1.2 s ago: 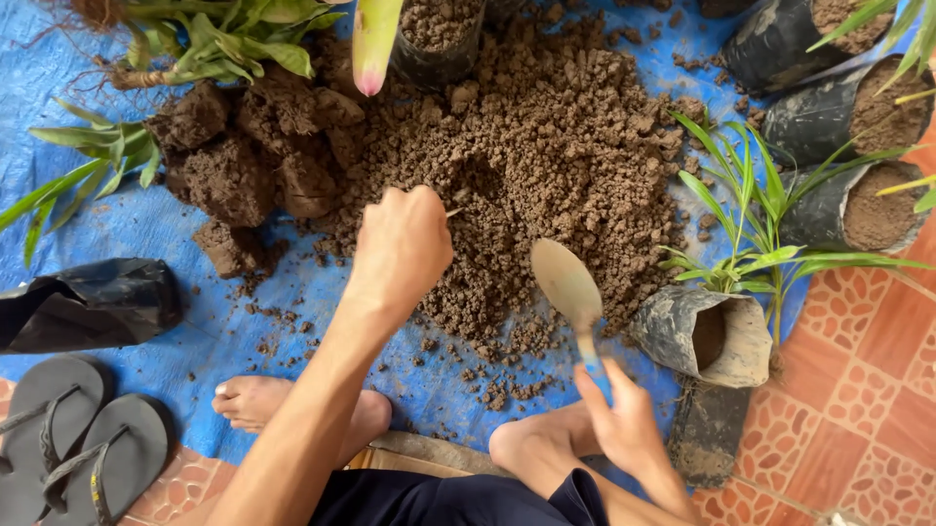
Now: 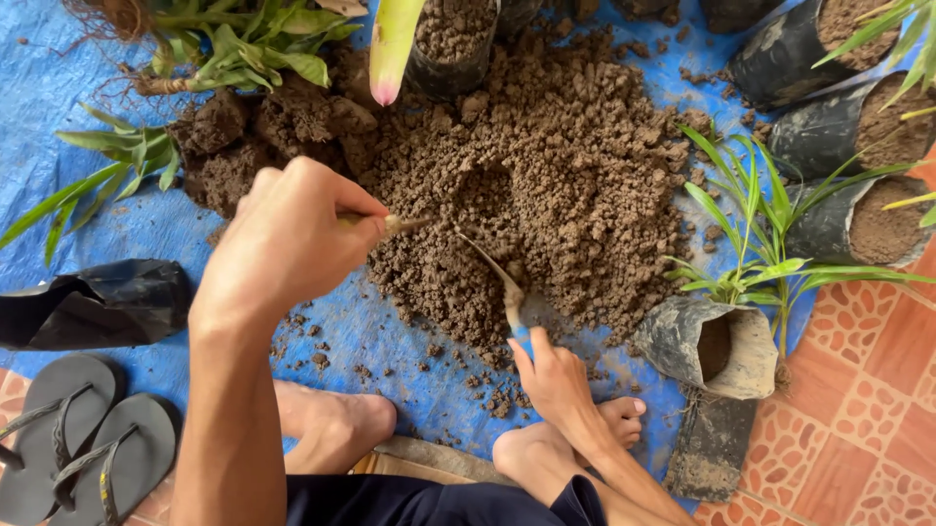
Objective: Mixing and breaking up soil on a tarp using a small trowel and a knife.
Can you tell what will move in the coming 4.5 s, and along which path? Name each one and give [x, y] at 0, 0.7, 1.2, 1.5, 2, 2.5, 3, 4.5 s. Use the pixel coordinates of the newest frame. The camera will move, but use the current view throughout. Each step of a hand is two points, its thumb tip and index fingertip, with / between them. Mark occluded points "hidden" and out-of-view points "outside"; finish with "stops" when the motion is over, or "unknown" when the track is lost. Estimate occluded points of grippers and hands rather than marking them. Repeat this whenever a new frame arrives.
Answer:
small trowel with blue handle: [507, 288] [503, 296] [541, 357] [560, 354] [502, 306] [491, 302] [521, 367] [482, 422]
small knife with pale handle: [390, 224] [370, 220] [365, 165] [386, 185] [390, 196] [382, 208] [376, 205] [379, 215]
left hand: [368, 229]/[372, 218] [336, 224]/[347, 213] [342, 174]/[336, 154] [369, 194]/[364, 179] [367, 201]/[364, 173] [371, 215]/[369, 177] [359, 214]/[357, 170] [351, 218]/[359, 165]
right hand: [516, 348]/[528, 348] [526, 349]/[536, 350] [519, 353]/[529, 338] [535, 366]/[543, 351] [522, 362]/[533, 364] [518, 357]/[540, 365] [537, 374]/[542, 367] [529, 436]/[528, 426]

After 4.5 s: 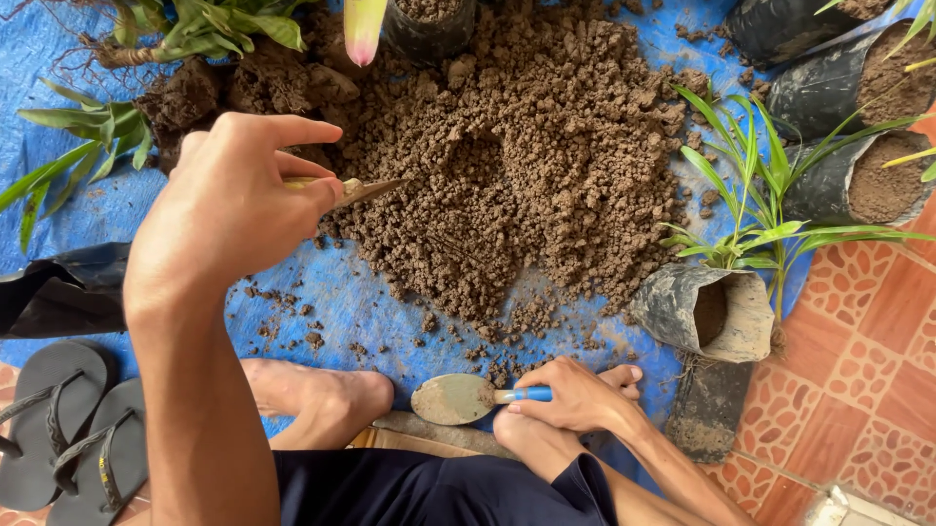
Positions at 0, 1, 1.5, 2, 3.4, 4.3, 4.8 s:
small trowel with blue handle: [475, 397] [489, 246] [448, 338] [490, 350] [503, 255] [530, 239] [507, 260]
small knife with pale handle: [352, 190] [323, 186] [311, 190] [301, 183] [297, 187] [306, 192] [317, 201]
left hand: [321, 194]/[328, 137] [292, 194]/[292, 125] [279, 196]/[274, 128] [272, 194]/[266, 128] [260, 203]/[265, 138] [265, 210]/[277, 141] [272, 216]/[287, 146]
right hand: [522, 409]/[521, 398] [531, 282]/[510, 287] [492, 359]/[484, 355] [535, 374]/[536, 357] [543, 301]/[539, 297] [563, 281]/[566, 272] [538, 301]/[537, 302]

